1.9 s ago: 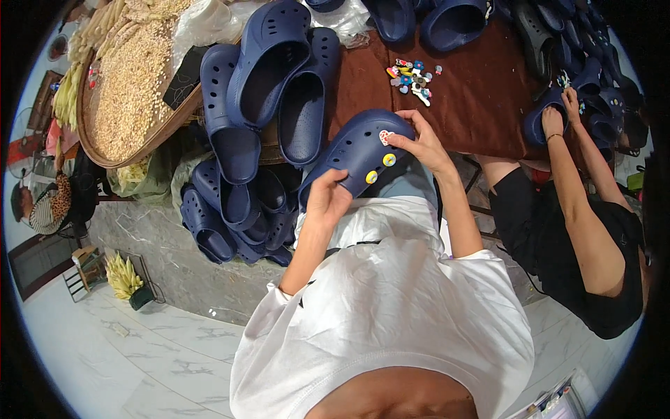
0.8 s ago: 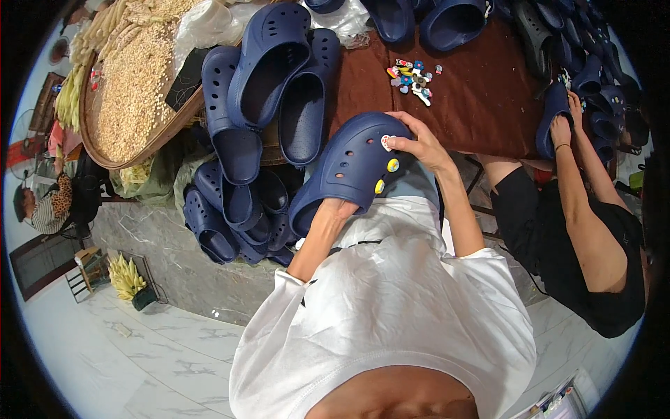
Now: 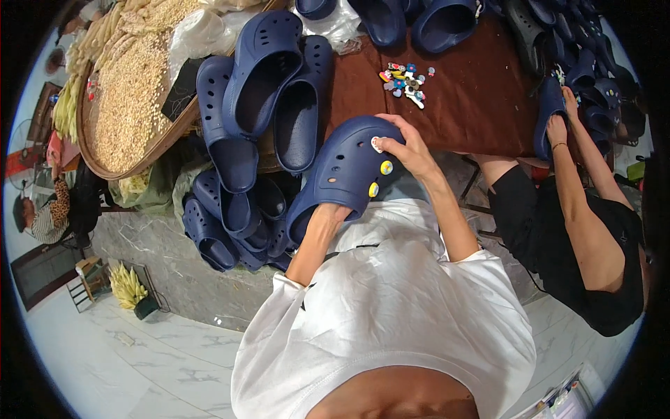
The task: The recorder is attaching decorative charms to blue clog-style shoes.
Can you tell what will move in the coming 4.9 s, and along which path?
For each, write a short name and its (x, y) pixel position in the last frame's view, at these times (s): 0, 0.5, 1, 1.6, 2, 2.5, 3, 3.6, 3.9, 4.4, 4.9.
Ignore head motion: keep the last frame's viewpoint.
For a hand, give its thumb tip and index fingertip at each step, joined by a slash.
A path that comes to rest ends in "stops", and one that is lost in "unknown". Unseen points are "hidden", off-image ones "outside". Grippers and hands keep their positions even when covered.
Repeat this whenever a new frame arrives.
navy blue clog: (345, 173) (361, 147) (363, 148) (354, 155) (354, 152) (356, 154) (359, 159) (356, 159) (363, 155) (361, 145) (362, 146)
red and white heart charm: (377, 144) (394, 124) (395, 127) hidden hidden hidden hidden hidden (397, 135) (381, 118) (386, 117)
white cartoon character charm: (416, 98) (416, 98) (416, 95) (364, 147) (365, 154) (360, 153) (360, 154) (352, 150) (353, 147) (342, 138) (344, 137)
left hand: (350, 149)/(356, 138) (351, 174)/(354, 149) (343, 160)/(352, 149) (354, 158)/(364, 148) (362, 151)/(365, 145) (362, 151)/(358, 145) (363, 155)/(362, 149) (360, 151)/(357, 146) (353, 150)/(360, 147) (338, 140)/(350, 134) (339, 145)/(351, 131)
right hand: (380, 143)/(376, 119) (400, 113)/(397, 103) (416, 104)/(424, 100) (380, 137)/(375, 135) (372, 145)/(372, 142) (370, 144)/(371, 140) (374, 152)/(371, 141) (383, 158)/(378, 147) (394, 157)/(390, 149) (416, 109)/(414, 102) (413, 98)/(415, 93)

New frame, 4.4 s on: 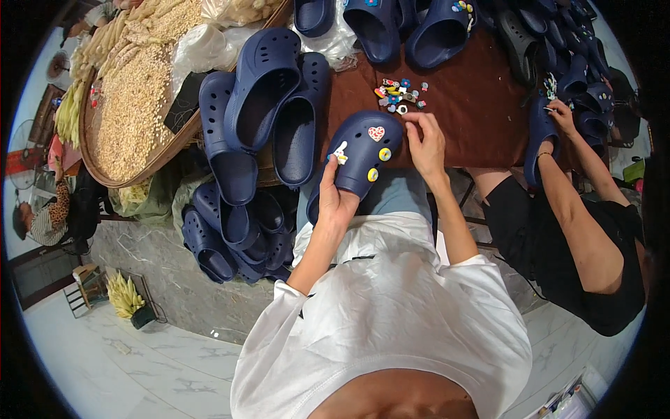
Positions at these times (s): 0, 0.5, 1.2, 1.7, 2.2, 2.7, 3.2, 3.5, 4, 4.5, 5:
navy blue clog: (357, 159) (353, 161) (336, 173) (336, 182) (337, 182) (331, 175) (345, 174) (379, 133) (409, 83) (427, 3) (427, 3)
red and white heart charm: (376, 133) (381, 132) hidden hidden hidden hidden (380, 141) (379, 102) (406, 43) hidden hidden
white cartoon character charm: (338, 153) (341, 152) (347, 159) (348, 168) (351, 176) (343, 171) (338, 160) (340, 130) (375, 72) hidden hidden
black and white round charm: (402, 109) (405, 110) (371, 141) (373, 150) (375, 158) (368, 154) (363, 141) (360, 108) (389, 50) hidden hidden
left hand: (334, 155)/(346, 149) (335, 160)/(347, 146) (348, 171)/(357, 148) (356, 181)/(360, 163) (365, 192)/(358, 175) (356, 189)/(352, 171) (352, 174)/(355, 153) (345, 143)/(353, 127) (358, 140)/(374, 125) (277, 385)/(341, 386) unknown
right hand: (410, 123)/(408, 117) (407, 113)/(410, 108) (378, 136)/(376, 128) (379, 147)/(381, 122) (377, 158)/(377, 126) (371, 155)/(373, 123) (378, 146)/(395, 118) (358, 208)/(374, 165) (390, 141)/(402, 125) (436, 11)/(435, 17) (408, 76)/(412, 69)

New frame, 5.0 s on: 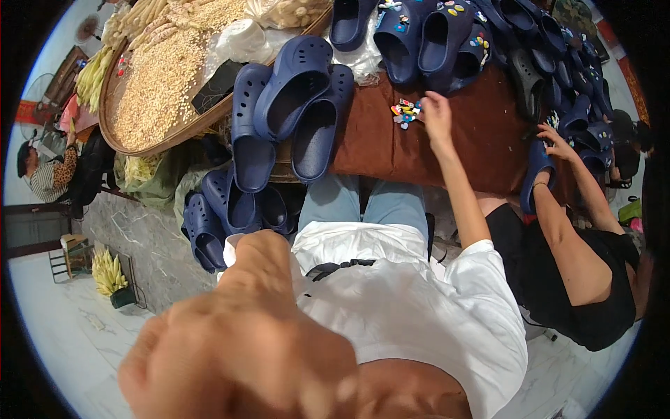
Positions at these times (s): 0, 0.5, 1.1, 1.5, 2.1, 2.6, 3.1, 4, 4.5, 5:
navy blue clog: (293, 88) (291, 88) (316, 81) (376, 140) (367, 140) (367, 145) (369, 145) (367, 158) stops
small blue and red charm: hidden hidden hidden hidden hidden (431, 129) (408, 132) (388, 165) stops
right hand: (421, 99)/(425, 93) (308, 112)/(313, 92) (306, 126)/(311, 115) (377, 207)/(379, 197) (360, 218)/(360, 207) (425, 133)/(431, 124) (412, 137)/(413, 132) (388, 164)/(393, 156) (385, 165)/(389, 161) (410, 129)/(413, 128)

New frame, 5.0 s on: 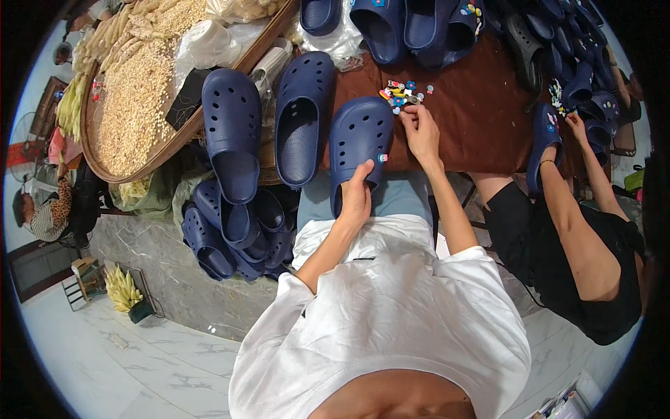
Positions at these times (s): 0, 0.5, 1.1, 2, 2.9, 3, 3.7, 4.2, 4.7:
navy blue clog: (359, 152) (360, 152) (357, 162) (352, 171) stops
small blue and red charm: (383, 158) (383, 157) (384, 165) (382, 173) (382, 189) (383, 190) (378, 183) (373, 177) (375, 177)
lavender heart charm: (396, 110) (402, 119) (383, 141) (381, 155) (388, 171) (388, 172) (378, 161) (372, 156) (373, 157)
left hand: (368, 162)/(362, 152) (368, 159)/(364, 149) (372, 169)/(366, 155) (372, 179)/(364, 165) (371, 199)/(368, 185) (371, 200)/(369, 186) (364, 191)/(360, 169) (356, 179)/(356, 171) (356, 175)/(357, 168)
right hand: (404, 112)/(408, 111) (399, 123)/(403, 119) (387, 146)/(384, 136) (386, 155)/(383, 149) (390, 172)/(392, 135) (390, 172)/(393, 135) (380, 163)/(388, 134) (410, 125)/(411, 116) (414, 103)/(417, 96)

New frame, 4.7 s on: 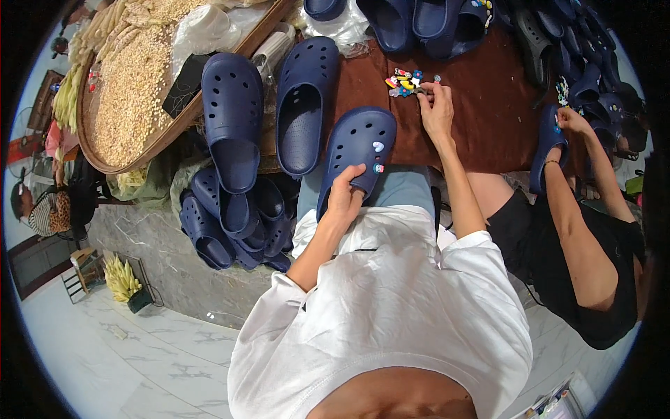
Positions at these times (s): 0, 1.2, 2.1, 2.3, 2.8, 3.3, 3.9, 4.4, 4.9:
navy blue clog: (356, 159) (344, 170) (345, 170) (347, 168) (342, 170) (354, 159) (351, 160) (350, 163) (349, 168)
small blue and red charm: (379, 168) (378, 177) (374, 186) (375, 183) (374, 184) (382, 167) (381, 174) stops
lavender heart charm: (378, 147) (380, 155) (381, 165) (380, 161) (380, 163) (383, 145) (386, 153) (389, 158) (383, 157)
brown charm: (423, 92) (387, 143) (388, 152) (385, 147) (388, 151) (388, 131) (393, 141) (394, 146) (386, 146)
left hand: (360, 165)/(360, 158) (367, 177)/(359, 161) (364, 188)/(359, 165) (365, 184)/(359, 161) (365, 187)/(361, 165) (369, 163)/(367, 152) (371, 171)/(365, 152) (373, 179)/(369, 160) (364, 174)/(362, 159)
right hand: (420, 93)/(423, 86) (388, 148)/(391, 138) (387, 157)/(390, 124) (384, 152)/(386, 118) (389, 157)/(384, 120) (390, 135)/(392, 117) (395, 141)/(398, 113) (394, 146)/(393, 113) (389, 145)/(390, 119)

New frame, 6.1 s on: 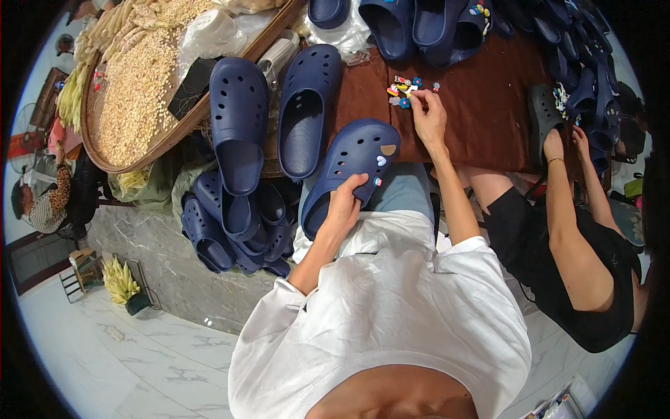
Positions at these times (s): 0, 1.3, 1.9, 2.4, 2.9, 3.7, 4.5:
lavender heart charm: (381, 160) (384, 174) (386, 174) (386, 171) (381, 169) (385, 169) (388, 175)
brown charm: (387, 150) (391, 163) (394, 164) (395, 161) (388, 160) hidden hidden
yellow round charm: (411, 95) (386, 149) (388, 149) (385, 144) (381, 143) (387, 143) (394, 148)
blue flower charm: (404, 103) (404, 103) (404, 103) (404, 103) (403, 104) (373, 145) (378, 154)
left hand: (365, 176)/(360, 164) (374, 195)/(366, 176) (372, 195)/(367, 176) (366, 184)/(361, 170) (364, 182)/(357, 167) (371, 181)/(366, 161) (374, 192)/(368, 171)
right hand: (411, 98)/(414, 95) (387, 148)/(378, 127) (389, 150)/(382, 126) (391, 139)/(386, 127) (401, 107)/(406, 97) (375, 155)/(378, 138) (380, 157)/(377, 125)

